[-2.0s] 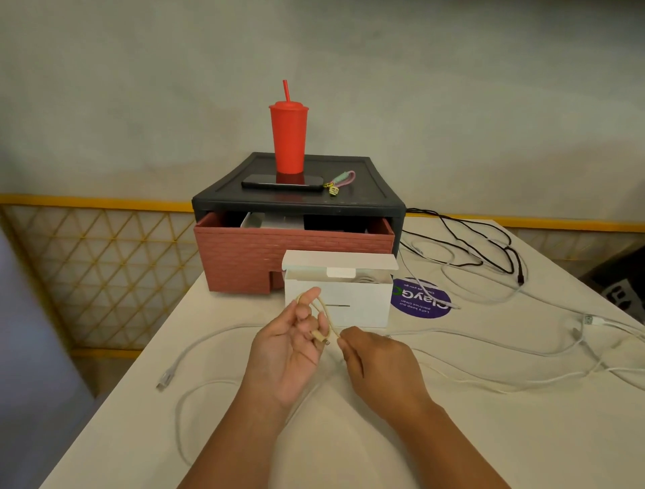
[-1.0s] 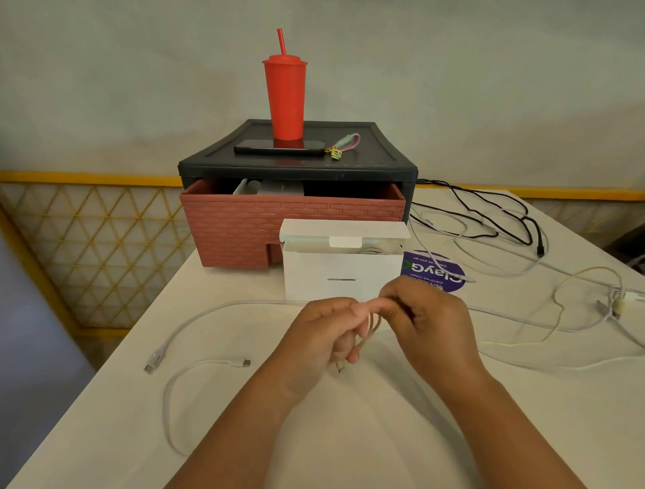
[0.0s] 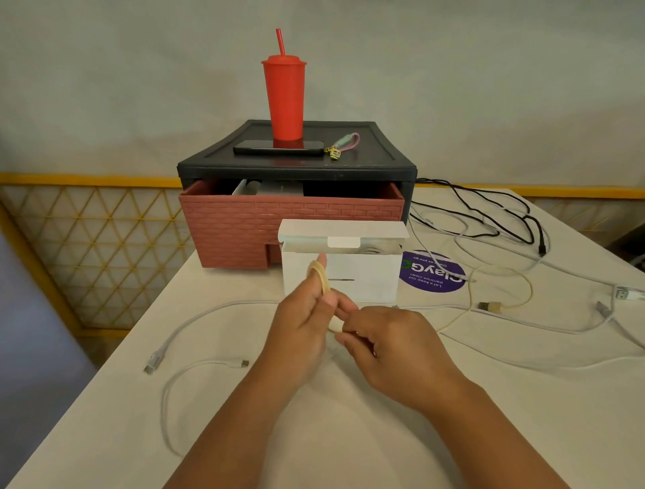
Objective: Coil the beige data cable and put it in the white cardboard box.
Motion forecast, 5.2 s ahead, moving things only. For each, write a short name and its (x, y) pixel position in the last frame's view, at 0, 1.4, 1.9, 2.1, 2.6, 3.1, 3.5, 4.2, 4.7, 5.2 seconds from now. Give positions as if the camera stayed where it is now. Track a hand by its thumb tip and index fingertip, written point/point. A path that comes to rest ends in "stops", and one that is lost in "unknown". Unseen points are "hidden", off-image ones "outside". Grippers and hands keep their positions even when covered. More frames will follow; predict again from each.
beige data cable: (322, 282) (368, 315) (368, 317) (367, 319) (381, 320) (384, 315) (370, 310) (362, 348) (363, 317) (354, 314)
left hand: (332, 283)/(352, 265) (392, 343)/(390, 339) (398, 342)/(390, 343) (387, 341)/(385, 336) (356, 313)/(362, 313) (394, 320)/(401, 288) (390, 321)/(378, 317) (371, 318)/(373, 325) (338, 276)/(351, 307) (318, 268)/(333, 318)
right hand: (341, 330)/(349, 341) (393, 265)/(399, 307) (384, 270)/(395, 310) (378, 272)/(396, 313) (392, 272)/(402, 309) (398, 264)/(397, 308) (392, 270)/(387, 307) (355, 288)/(364, 325) (352, 295)/(357, 296) (356, 292)/(367, 320)

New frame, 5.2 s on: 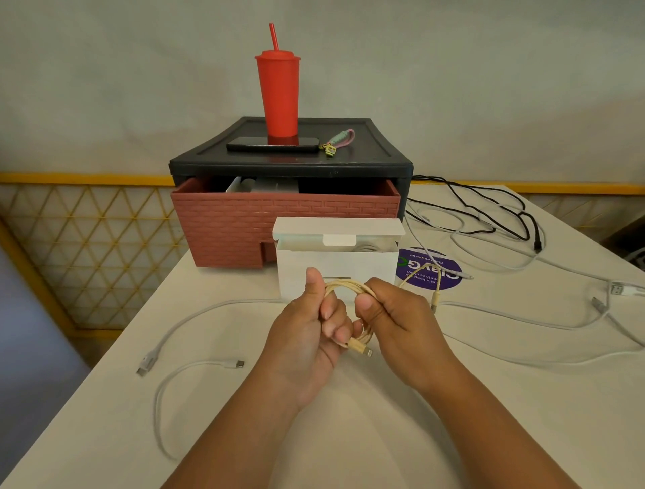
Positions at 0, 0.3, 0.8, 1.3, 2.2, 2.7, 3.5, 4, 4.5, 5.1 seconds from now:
beige data cable: (351, 313) (348, 321) (350, 318) (362, 303) (363, 298) (364, 297) (341, 321) (336, 295) (290, 274) (358, 324)
left hand: (314, 267)/(329, 317) (326, 271)/(335, 322) (337, 282)/(354, 283) (355, 326)/(368, 290) (359, 300)/(369, 302) (358, 303)/(358, 288) (334, 286)/(335, 313) (317, 269)/(343, 273) (264, 255)/(294, 240) (352, 292)/(363, 307)
right hand: (352, 290)/(364, 318) (354, 296)/(363, 320) (361, 288)/(359, 306) (371, 283)/(375, 302) (370, 280)/(372, 306) (374, 277)/(373, 307) (346, 297)/(342, 318) (407, 270)/(378, 256) (340, 317)/(319, 310) (368, 280)/(371, 303)

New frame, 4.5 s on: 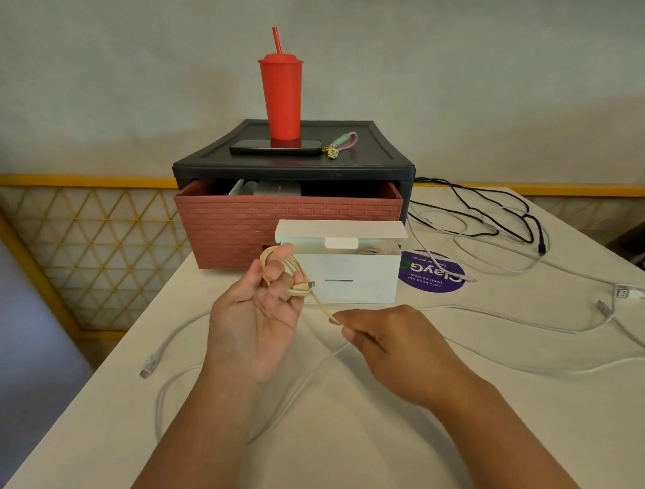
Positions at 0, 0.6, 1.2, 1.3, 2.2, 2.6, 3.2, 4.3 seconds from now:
beige data cable: (292, 277) (359, 327) (313, 286) (310, 284) (328, 296) (342, 303) (344, 317) (363, 336)
left hand: (266, 258)/(296, 243) (353, 295)/(365, 311) (279, 258)/(313, 260) (278, 260)/(311, 254) (286, 256)/(285, 295) (321, 274)/(303, 302) (333, 270)/(339, 307) (358, 290)/(366, 327)
right hand: (342, 320)/(321, 313) (370, 283)/(372, 306) (360, 300)/(353, 310) (348, 315)/(338, 323) (385, 283)/(372, 303) (378, 285)/(370, 308) (385, 294)/(386, 318) (375, 301)/(365, 309)

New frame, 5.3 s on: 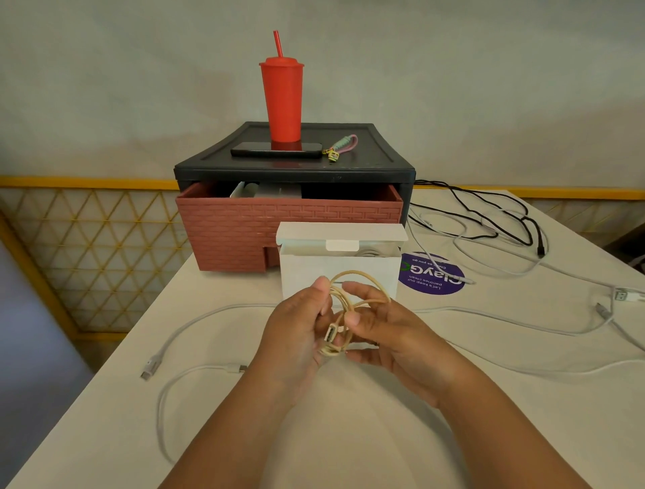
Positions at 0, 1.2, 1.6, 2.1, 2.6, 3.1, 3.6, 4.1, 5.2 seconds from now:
beige data cable: (341, 313) (310, 296) (315, 297) (339, 307) (372, 338) (382, 345) (359, 317) (363, 320) (357, 309)
left hand: (329, 279)/(326, 317) (277, 262)/(279, 293) (283, 263)/(285, 292) (316, 267)/(312, 305) (346, 303)/(382, 317) (364, 296)/(359, 330) (327, 277)/(333, 309) (330, 279)/(339, 314) (350, 296)/(343, 328)
right hand: (342, 317)/(332, 287) (441, 302)/(405, 281) (368, 301)/(391, 305) (372, 299)/(351, 300) (392, 298)/(388, 327) (384, 299)/(385, 332) (380, 291)/(364, 306) (382, 281)/(363, 286) (342, 327)/(337, 321)

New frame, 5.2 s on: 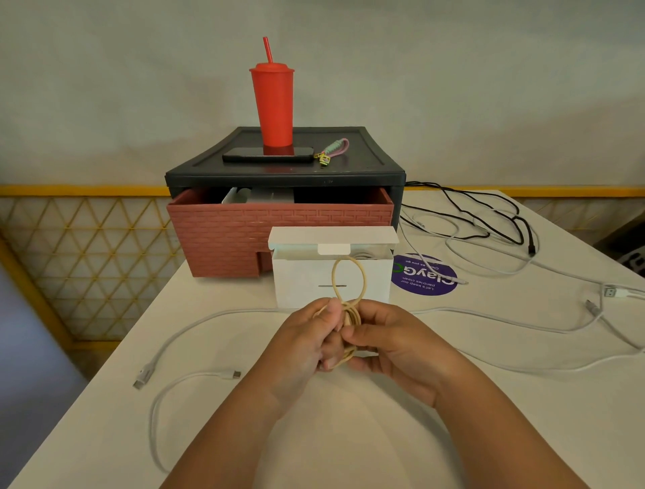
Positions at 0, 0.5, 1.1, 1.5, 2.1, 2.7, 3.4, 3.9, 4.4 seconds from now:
beige data cable: (349, 313) (346, 313) (327, 308) (324, 308) (367, 361) (338, 315) stops
left hand: (341, 299)/(335, 332) (339, 297)/(332, 330) (307, 278)/(308, 308) (301, 272)/(313, 311) (360, 358)/(377, 356) (360, 325)/(347, 323) (346, 304)/(342, 323) (334, 293)/(341, 318) (337, 293)/(354, 288)
right hand: (335, 331)/(329, 325) (338, 316)/(342, 341) (378, 313)/(340, 284) (415, 296)/(395, 301) (415, 284)/(382, 280) (349, 319)/(337, 289) (338, 330)/(334, 303) (347, 307)/(328, 302) (347, 301)/(347, 315)

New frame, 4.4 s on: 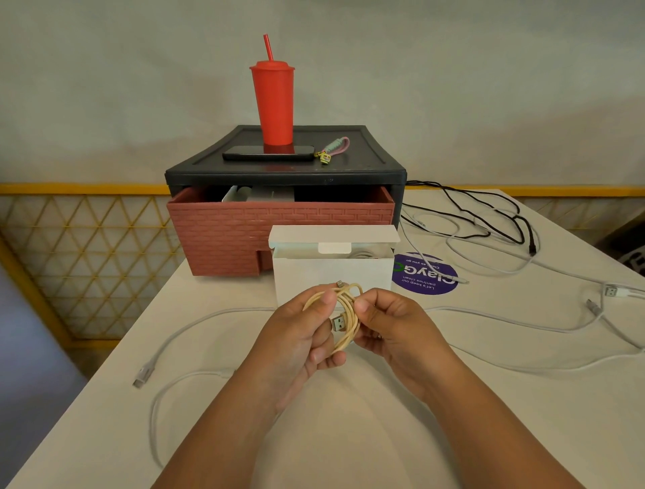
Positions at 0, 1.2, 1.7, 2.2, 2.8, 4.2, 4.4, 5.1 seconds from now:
beige data cable: (341, 317) (332, 315) (334, 311) (333, 308) (341, 312) (335, 348) (328, 339) (334, 329)
left hand: (338, 292)/(355, 287) (333, 292)/(349, 291) (332, 291)/(347, 290) (339, 291)/(353, 304) (341, 300)/(352, 305) (336, 318)/(345, 328) (330, 317)/(336, 320) (332, 307)/(323, 303)
right hand: (348, 300)/(347, 314) (334, 310)/(338, 318) (335, 334)/(325, 308) (319, 322)/(320, 325) (332, 339)/(340, 322) (339, 329)/(338, 335) (336, 326)/(338, 328) (358, 294)/(340, 329)

